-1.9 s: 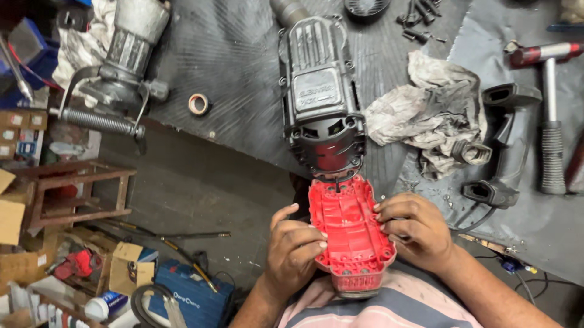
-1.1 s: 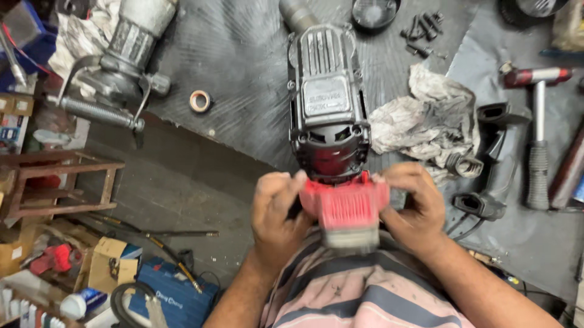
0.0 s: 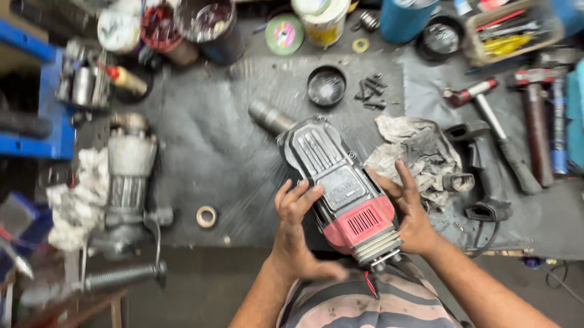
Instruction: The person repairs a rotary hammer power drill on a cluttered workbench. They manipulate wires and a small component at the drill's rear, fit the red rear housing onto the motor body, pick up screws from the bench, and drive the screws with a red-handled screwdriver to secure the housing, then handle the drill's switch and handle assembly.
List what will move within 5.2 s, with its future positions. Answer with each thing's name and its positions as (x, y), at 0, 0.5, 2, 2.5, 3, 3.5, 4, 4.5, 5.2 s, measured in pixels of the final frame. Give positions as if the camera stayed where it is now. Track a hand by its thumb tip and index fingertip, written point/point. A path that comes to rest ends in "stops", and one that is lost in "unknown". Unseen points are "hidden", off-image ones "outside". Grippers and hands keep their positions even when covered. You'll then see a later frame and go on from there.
left hand: (343, 272)/(297, 204) (324, 287)/(296, 205) (367, 249)/(323, 187) (370, 250)/(323, 189) (365, 247)/(322, 196) (269, 171)/(285, 147) (331, 141)/(339, 146) (329, 137)/(337, 140) (328, 136)/(335, 141)
right hand: (368, 238)/(399, 162) (416, 256)/(413, 177) (376, 98)/(377, 92) (371, 96)/(374, 89) (359, 104)/(361, 101) (326, 175)/(331, 159) (381, 71)/(385, 63) (366, 83)/(365, 73) (418, 56)/(412, 50)

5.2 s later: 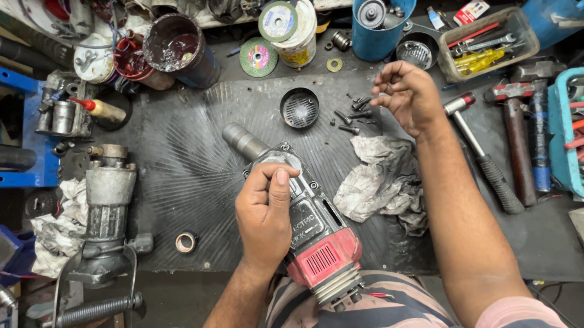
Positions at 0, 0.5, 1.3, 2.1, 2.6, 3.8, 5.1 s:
black bolt: hidden hidden (367, 69) (368, 68) (364, 86) (385, 118) (385, 118)
left hand: (282, 173)/(293, 175) (281, 174)/(293, 177) (281, 173)/(294, 176) (283, 172)/(295, 174) (279, 172)/(292, 175) (306, 291)/(316, 283) outside
right hand: (385, 78)/(379, 71) (380, 121)/(372, 110) (381, 113)/(390, 104) (373, 68)/(365, 58) (364, 91)/(370, 86) (412, 313)/(438, 299) outside

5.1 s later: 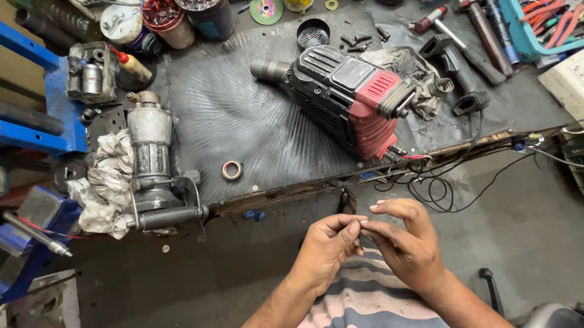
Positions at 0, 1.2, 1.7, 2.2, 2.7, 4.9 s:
small dark screw: (361, 225) (367, 122) (366, 120) (364, 119) hidden hidden
left hand: (353, 226)/(364, 222) (318, 187)/(330, 188) (322, 186)/(333, 194) (316, 194)/(329, 204) (317, 198)/(329, 205) (341, 151)/(351, 156)
right hand: (366, 232)/(367, 221) (369, 126)/(373, 119) (368, 125)/(374, 118) (367, 120)/(373, 126) (366, 118)/(369, 130) unknown

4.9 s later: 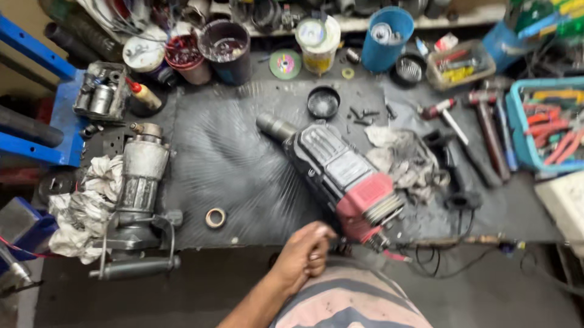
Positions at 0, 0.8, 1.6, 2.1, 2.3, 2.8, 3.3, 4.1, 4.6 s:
red-handled screwdriver: hidden outside outside outside outside outside outside outside (440, 325)
left hand: (323, 231)/(332, 237) (354, 239)/(366, 239) (346, 218)/(366, 229) (347, 221)/(365, 233) (343, 223)/(362, 236) (341, 223)/(361, 235) (343, 226)/(359, 236) (385, 267)/(403, 266) (382, 268)/(398, 259)

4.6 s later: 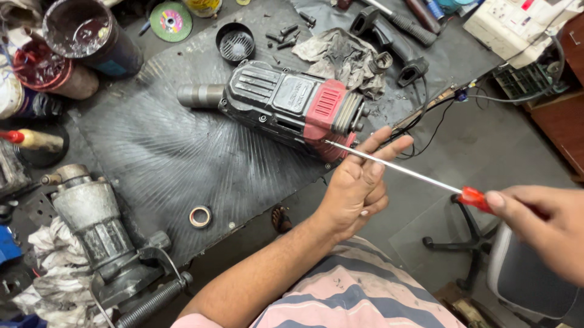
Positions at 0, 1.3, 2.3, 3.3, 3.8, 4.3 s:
red-handled screwdriver: (438, 183) (440, 187) (446, 193) (438, 194) (431, 212) (399, 205)
small dark screw: (325, 141) (326, 144) (327, 144) (321, 153) (316, 164) (304, 151)
left hand: (371, 163)/(381, 148) (367, 153)/(373, 155) (355, 152)/(376, 160) (286, 96)/(282, 120) (312, 68)/(292, 91) unknown
right hand: (485, 219)/(496, 202) (496, 209)/(504, 191) (479, 228)/(482, 214) (506, 209)/(502, 231) (474, 245)/(476, 214) (440, 240)/(439, 229)

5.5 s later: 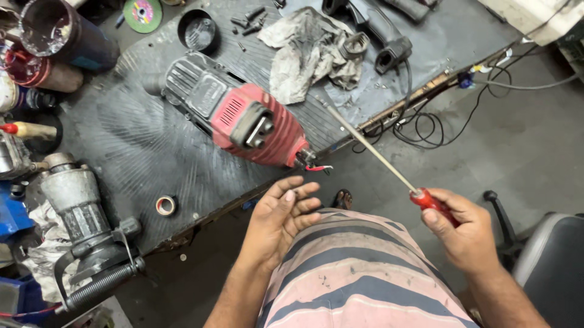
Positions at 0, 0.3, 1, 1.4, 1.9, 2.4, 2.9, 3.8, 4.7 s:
red-handled screwdriver: (392, 169) (408, 167) (413, 162) (404, 148) (397, 150) (395, 153) (382, 141) (395, 158) (393, 179)
small dark screw: hidden (301, 185) (315, 136) (310, 135) (304, 136) (307, 132) (269, 102) (273, 105) (285, 114)
left hand: (289, 194)/(297, 185) (290, 175)/(304, 179) (302, 144)/(306, 136) (291, 134)/(302, 128) (292, 137)/(301, 133) (296, 132)/(303, 128) (273, 112)/(277, 93) (276, 116)/(281, 99) (285, 125)/(294, 107)
right hand: (425, 215)/(423, 197) (426, 222)/(419, 196) (445, 176)/(447, 154) (435, 154)/(434, 134) (430, 159)/(428, 139) (432, 165)/(423, 149) (426, 166)/(414, 135) (443, 195)/(429, 157) (441, 225)/(431, 185)

